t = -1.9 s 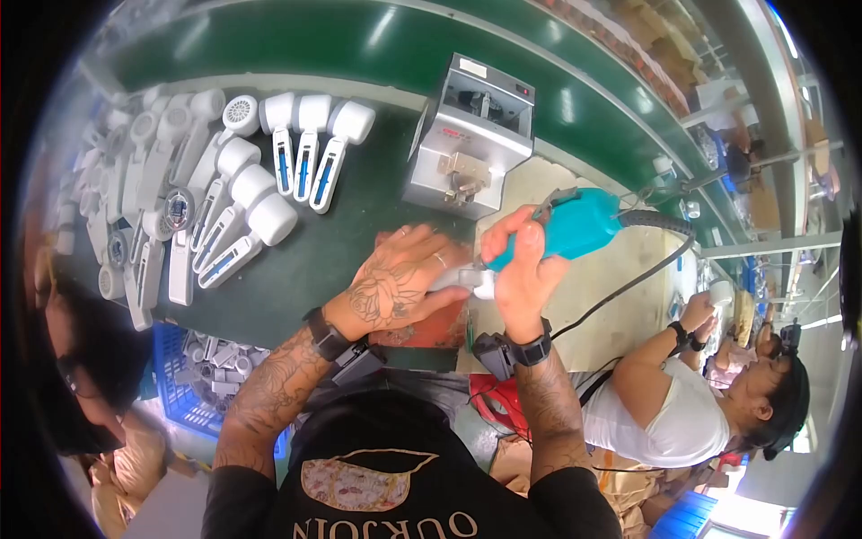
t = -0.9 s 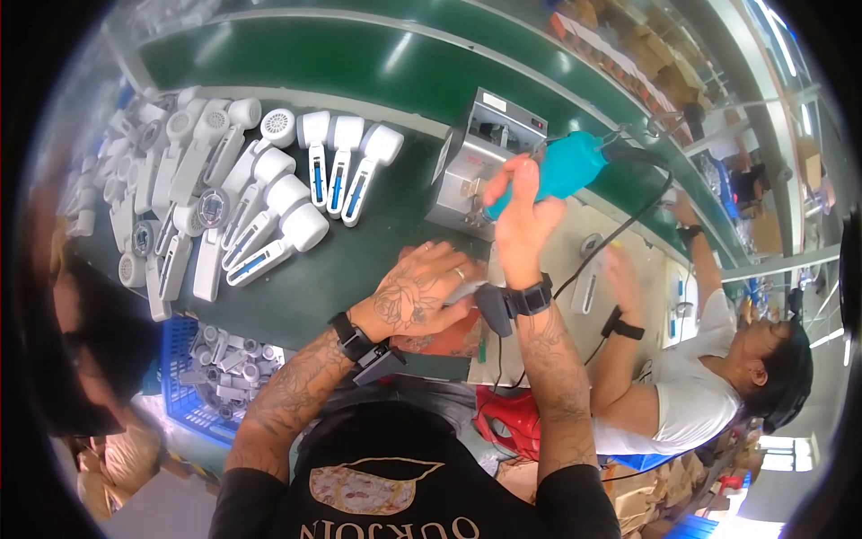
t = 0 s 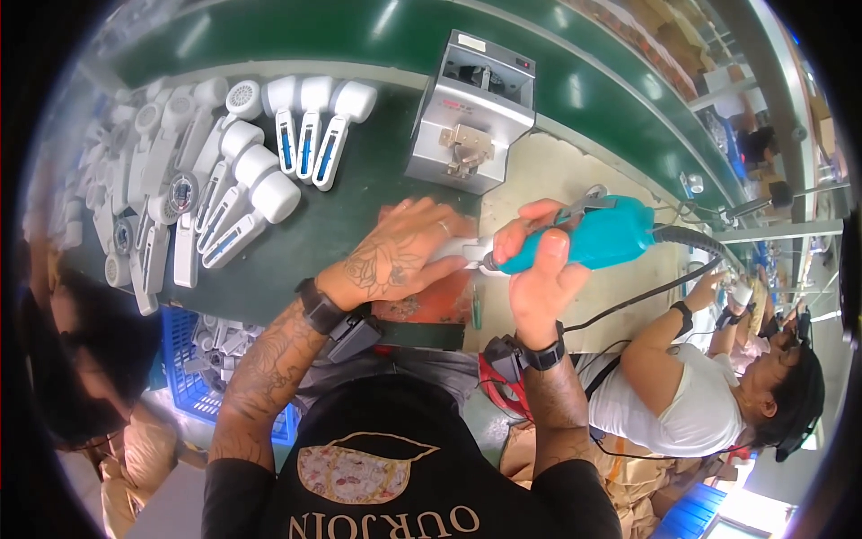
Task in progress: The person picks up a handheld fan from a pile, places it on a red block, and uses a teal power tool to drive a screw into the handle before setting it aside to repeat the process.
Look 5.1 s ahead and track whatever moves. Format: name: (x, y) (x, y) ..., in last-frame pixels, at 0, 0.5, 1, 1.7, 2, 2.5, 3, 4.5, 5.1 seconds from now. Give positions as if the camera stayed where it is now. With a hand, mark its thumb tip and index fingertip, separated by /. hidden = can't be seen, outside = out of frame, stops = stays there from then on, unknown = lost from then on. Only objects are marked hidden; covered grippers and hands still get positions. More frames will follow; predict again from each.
teal electric screwdriver: (587, 239) (582, 232) (572, 222) (601, 343) (590, 324) (591, 298) (565, 287) (600, 361) (625, 317)
white handheld fan: (462, 252) (461, 255) (459, 242) (258, 231) (107, 276) (93, 239) (92, 222) hidden hidden
white handheld fan: (594, 197) (594, 197) (594, 197) (594, 197) (594, 197) (594, 197) (594, 197) (594, 197) (509, 275)
left hand: (454, 262)/(468, 235) (454, 264)/(468, 233) (455, 251)/(460, 221) (275, 273)/(262, 240) (123, 306)/(103, 295) (104, 254)/(88, 246) (102, 243)/(86, 230) (600, 238)/(582, 218) (484, 286)/(492, 261)
right hand: (556, 233)/(528, 209) (537, 225)/(512, 222) (553, 220)/(513, 209) (601, 354)/(570, 313) (583, 338)/(553, 293) (547, 307)/(550, 305) (536, 283)/(524, 275) (582, 377)/(566, 326) (622, 335)/(583, 284)

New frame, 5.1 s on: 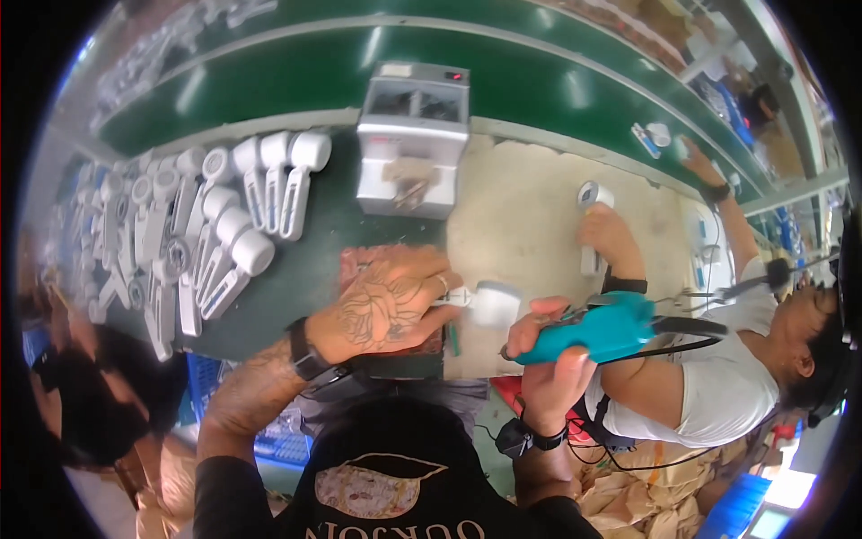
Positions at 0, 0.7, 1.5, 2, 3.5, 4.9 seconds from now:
teal electric screwdriver: (593, 331) (524, 281) (529, 281) (529, 287) hidden (608, 232)
white handheld fan: (465, 299) (426, 314) (425, 318) (429, 314) (422, 283) (426, 290)
left hand: (447, 312)/(452, 286) (432, 317)/(419, 297) (430, 326)/(414, 306) (425, 328)/(420, 299) (412, 294)/(420, 263) (415, 305)/(424, 269)
right hand: (582, 356)/(547, 299) (484, 311)/(459, 244) (492, 311)/(451, 244) (484, 321)/(450, 248) (655, 186)/(624, 187) (594, 223)/(539, 183)

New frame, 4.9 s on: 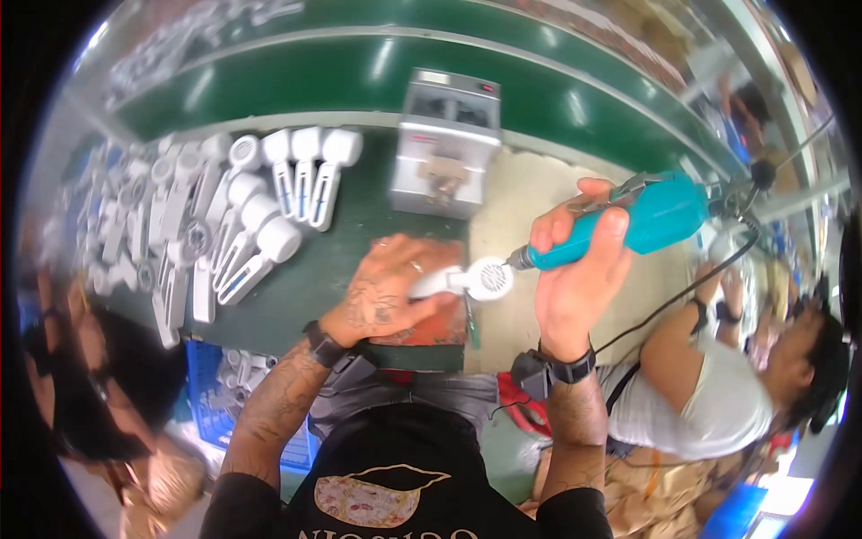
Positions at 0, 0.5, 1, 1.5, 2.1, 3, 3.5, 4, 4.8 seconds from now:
teal electric screwdriver: (630, 221) (508, 125) (545, 210) (535, 226) (528, 130) (556, 249) (539, 245) (545, 275) (580, 289)
white handheld fan: (458, 280) (445, 285) (457, 282) (451, 283) (450, 279) (457, 279) (452, 278) (441, 287) (181, 250)
left hand: (444, 295)/(455, 261) (453, 301)/(456, 257) (446, 299)/(454, 253) (447, 298)/(453, 256) (447, 297)/(452, 259) (442, 290)/(455, 255) (439, 288)/(453, 256) (432, 300)/(446, 271) (188, 276)/(184, 261)
right hand: (621, 211)/(572, 181) (474, 119)/(460, 125) (502, 214)/(490, 201) (486, 228)/(482, 226) (485, 119)/(472, 127) (508, 252)/(496, 233) (490, 247)/(482, 244) (504, 274)/(497, 255) (563, 286)/(550, 266)

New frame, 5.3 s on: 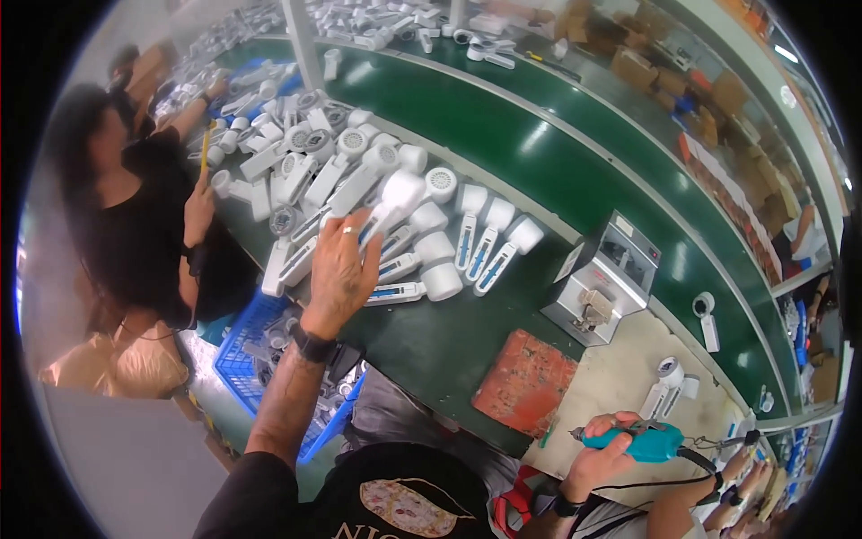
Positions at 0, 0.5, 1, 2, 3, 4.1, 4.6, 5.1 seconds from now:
teal electric screwdriver: (636, 439) (641, 469) (611, 474) (661, 465) (649, 328) (646, 388) (643, 383) (658, 304)
white handheld fan: (384, 213) (417, 182) (405, 188) stops
white handheld fan: (660, 387) (660, 387) (660, 387) (587, 403) (553, 389) (557, 392) (556, 390) (547, 388)
left hand: (375, 238)/(367, 214) (410, 207)/(405, 164) (638, 400)/(640, 384) (571, 406)/(575, 393) (543, 402)/(561, 370) stops
right hand: (626, 434)/(621, 416) (628, 462)/(624, 440) (585, 470)/(596, 447) (652, 465)/(639, 437) (624, 311)/(611, 308) (620, 375)/(609, 365) (619, 371)/(608, 362) (637, 285)/(626, 283)

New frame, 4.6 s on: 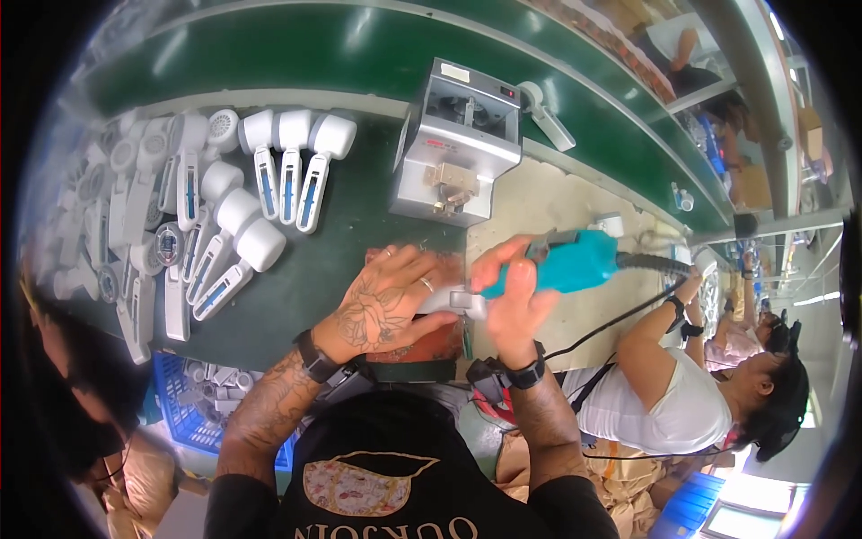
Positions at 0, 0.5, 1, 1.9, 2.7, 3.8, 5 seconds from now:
teal electric screwdriver: (559, 265) (542, 158) (591, 300) (567, 303) (596, 341) (600, 364) (579, 352)
white handheld fan: (454, 302) (442, 302) (457, 299) (457, 299) (270, 305) (243, 165) hidden
left hand: (447, 319)/(451, 279) (448, 318)/(456, 273) (447, 307)/(457, 278) (446, 311)/(459, 279) (286, 326)/(267, 305) (238, 189)/(222, 168) (242, 131)/(229, 82)
right hand: (519, 264)/(501, 250) (502, 143)/(487, 144) (557, 306)/(529, 267) (527, 304)/(517, 289) (621, 352)/(574, 319) (587, 385)/(554, 339) (548, 352)/(536, 325)

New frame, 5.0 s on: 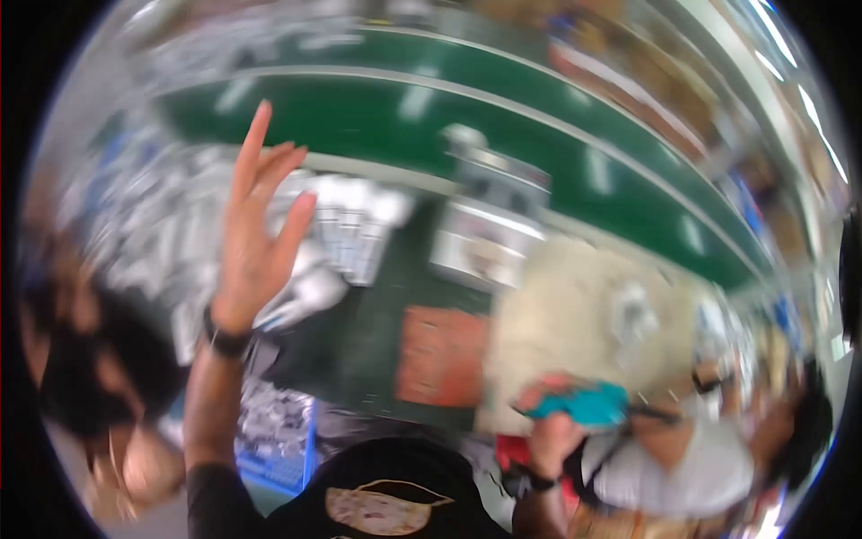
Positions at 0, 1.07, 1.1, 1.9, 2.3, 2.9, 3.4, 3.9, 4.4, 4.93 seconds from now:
teal electric screwdriver: (582, 404) (601, 374) (602, 371) (561, 225) (535, 231) (568, 315) (550, 316) (551, 229) (589, 319) (568, 346)
white handheld fan: (626, 310) (557, 337) (549, 339) (474, 353) (469, 351) (477, 353) (470, 353) (467, 354) (483, 352) (475, 352)
left hand: (305, 199)/(296, 159) (548, 343)/(548, 329) (536, 347)/(538, 332) (472, 362)/(473, 335) (471, 368)/(480, 334) (473, 368)/(478, 335) (469, 369)/(473, 334) (473, 369)/(477, 330) (468, 358)/(479, 330) (466, 361)/(478, 334)
right hand: (551, 403)/(545, 380) (578, 374)/(577, 354) (579, 373)/(577, 352) (533, 216)/(513, 212) (509, 228)/(492, 229) (534, 318)/(518, 299) (511, 317)/(501, 309) (520, 219)/(504, 218) (553, 318)/(532, 296) (531, 349)/(517, 328)

